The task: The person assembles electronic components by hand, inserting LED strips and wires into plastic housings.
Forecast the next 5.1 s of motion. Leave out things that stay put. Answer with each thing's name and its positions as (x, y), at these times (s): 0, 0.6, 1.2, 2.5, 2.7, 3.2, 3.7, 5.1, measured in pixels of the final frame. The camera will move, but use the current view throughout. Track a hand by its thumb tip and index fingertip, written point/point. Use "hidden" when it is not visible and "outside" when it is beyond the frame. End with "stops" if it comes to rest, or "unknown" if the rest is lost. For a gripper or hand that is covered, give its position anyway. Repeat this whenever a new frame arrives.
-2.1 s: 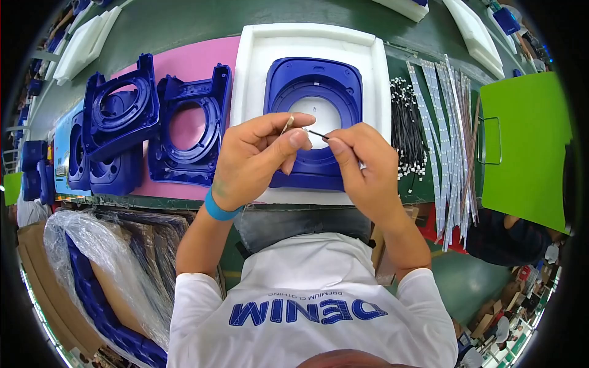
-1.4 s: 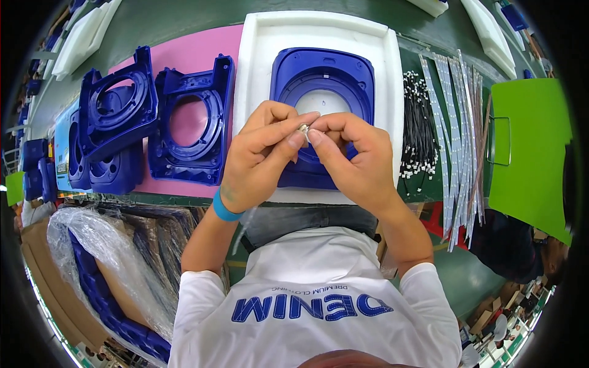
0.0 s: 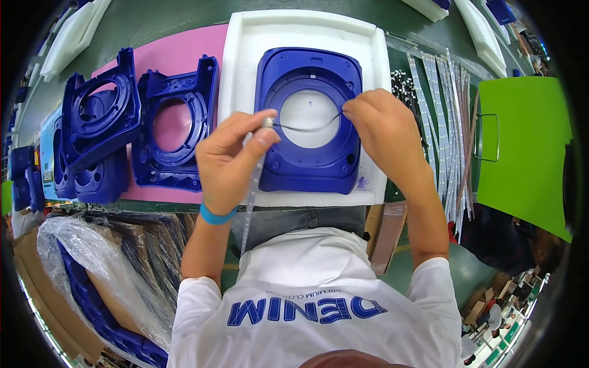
flexible LED strip: (252, 191) (261, 199) (258, 202) (302, 77) (303, 78) (314, 160) (311, 160) (306, 167)
black wire with white connectors: (310, 129) (312, 115) (314, 112) (332, 39) stops
left hand: (270, 135)/(272, 114) (292, 151)/(296, 130) (290, 149)/(293, 130) (292, 79)/(295, 76) (291, 81)/(294, 77) (292, 79)/(299, 75) (304, 73)/(309, 44) (313, 93)/(325, 82)
right hand: (357, 116)/(350, 110) (324, 79)/(322, 76) (326, 82)/(319, 76) (239, 229)/(222, 218) (225, 248)/(212, 238) (396, 158)/(394, 137) (361, 108)/(364, 83) (346, 124)/(343, 102)

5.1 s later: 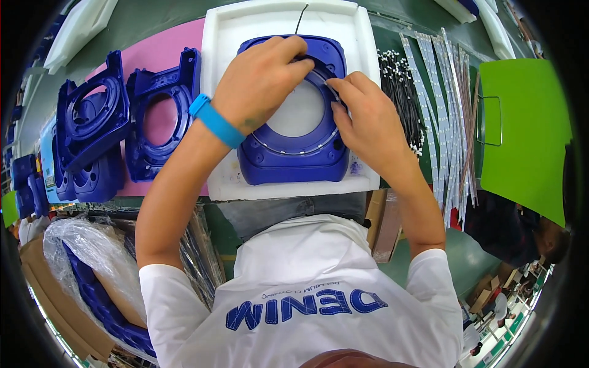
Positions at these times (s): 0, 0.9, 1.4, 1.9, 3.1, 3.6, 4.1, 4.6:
blue plastic housing: (294, 110) (291, 109) (292, 108) (292, 107) outside stops
blue plastic housing: (94, 109) (94, 109) (94, 109) (94, 109) (79, 94) (283, 74) (292, 112) (296, 115)
left hand: (298, 77)/(309, 65) (311, 68)/(313, 61) (305, 60)/(319, 44) (296, 61)/(307, 29) (104, 114)/(91, 98) (232, 174)/(228, 128) (261, 200)/(257, 184) (294, 175)/(285, 160)
right hand: (335, 107)/(331, 85) (327, 109)/(336, 90) (327, 110)/(335, 98) (323, 119)/(333, 94) outside (324, 95)/(356, 53) (328, 126)/(338, 88) (410, 95)/(415, 98)

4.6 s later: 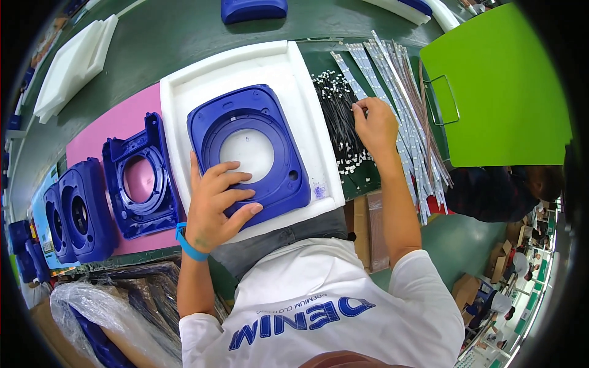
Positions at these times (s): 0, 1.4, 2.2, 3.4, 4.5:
flexible LED strip: hidden hidden hidden (426, 111) (358, 119)
left hand: (260, 210)/(250, 198) (261, 216)/(252, 202) (253, 214)/(252, 199) (378, 178)/(381, 160) (336, 37)/(334, 32)
right hand: (355, 107)/(361, 107) (394, 98)/(398, 97) (386, 108)/(391, 107) (428, 127)/(427, 117) (381, 164)/(379, 149)

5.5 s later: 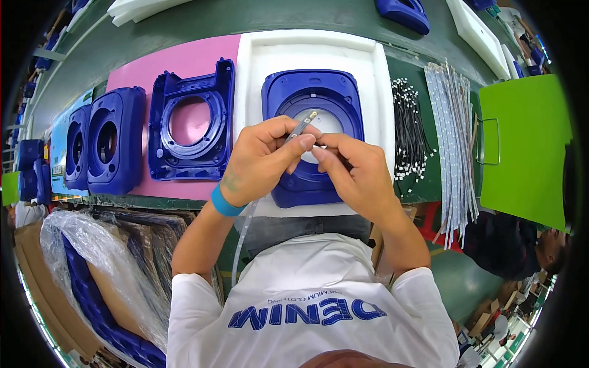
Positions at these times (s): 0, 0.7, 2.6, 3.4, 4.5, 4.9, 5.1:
flexible LED strip: (250, 212) (250, 218) (241, 181) (303, 143) (307, 95) (232, 208) (264, 192)
black wire with white connectors: (322, 147) (316, 129) (301, 106) (326, 131) (325, 56) stops
left hand: (307, 135)/(316, 131) (306, 134)/(318, 118) (254, 106)/(261, 86) (299, 153)/(305, 141) (294, 102)/(295, 98) (299, 97)/(300, 93) (302, 90)/(304, 87)
right hand: (318, 151)/(316, 142) (319, 134)/(313, 134) (339, 124)/(338, 121) (322, 104)/(318, 97) (334, 125)/(333, 112) (235, 273)/(225, 265) (297, 268)/(283, 244)

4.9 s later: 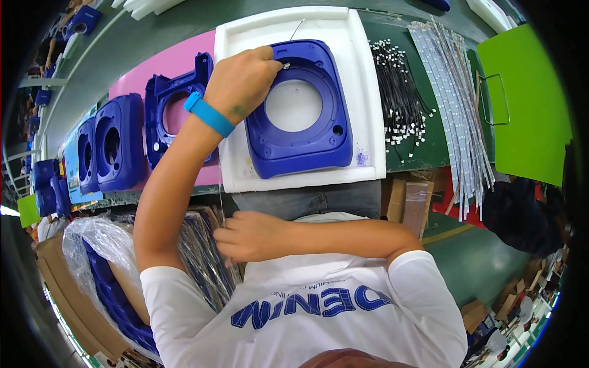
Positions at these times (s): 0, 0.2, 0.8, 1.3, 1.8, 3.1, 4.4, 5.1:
blue plastic housing: (296, 108) (296, 108) (296, 108) (294, 107) (291, 104) (292, 108) outside outside
blue plastic housing: (176, 110) (176, 110) (176, 110) (176, 110) (176, 110) (176, 110) (179, 114) (286, 94)
flexible LED strip: (221, 189) (243, 166) (311, 133) (309, 136) (317, 140) (298, 150) hidden hidden
left hand: (274, 73)/(275, 70) (276, 66)/(277, 63) (274, 73)/(279, 66) (287, 64)/(282, 39) (293, 151)/(281, 144) (298, 82)/(306, 70) (210, 138)/(190, 111) (248, 118)/(249, 90)
right hand: (235, 256)/(224, 247) (280, 241)/(263, 217) (356, 85)/(353, 69) (352, 83)/(345, 71) (328, 93)/(327, 73) (325, 105)/(332, 94) outside (328, 66)/(343, 35)

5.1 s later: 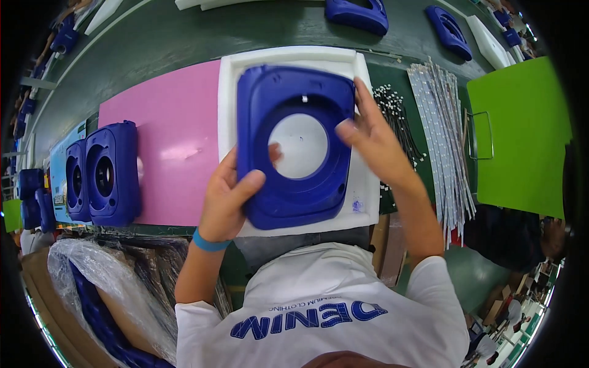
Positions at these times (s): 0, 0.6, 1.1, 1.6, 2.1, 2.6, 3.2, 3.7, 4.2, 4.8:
black wire with white connectors: hidden hidden (403, 131) (479, 118) (445, 125) (466, 128) (329, 155) (302, 161) (295, 152) (294, 156)
flexible LED strip: hidden hidden hidden hidden (445, 127) (467, 134) (192, 206) (292, 154) (290, 150) (290, 155)
left hand: (263, 174)/(257, 136) (286, 190)/(283, 168) (279, 168)/(278, 167) (277, 168)/(277, 167) (278, 168)/(277, 167) (267, 160)/(272, 152) (169, 109)/(176, 81) (291, 163)/(302, 154) (286, 160)/(300, 142) (286, 164)/(296, 147)
right hand: (339, 122)/(351, 83) (406, 134)/(410, 132) (403, 135)/(407, 131) (472, 125)/(464, 121) (441, 130)/(446, 131) (465, 137)/(465, 128) (334, 161)/(319, 162) (304, 169)/(297, 167) (297, 163)/(296, 164) (299, 162)/(293, 164)

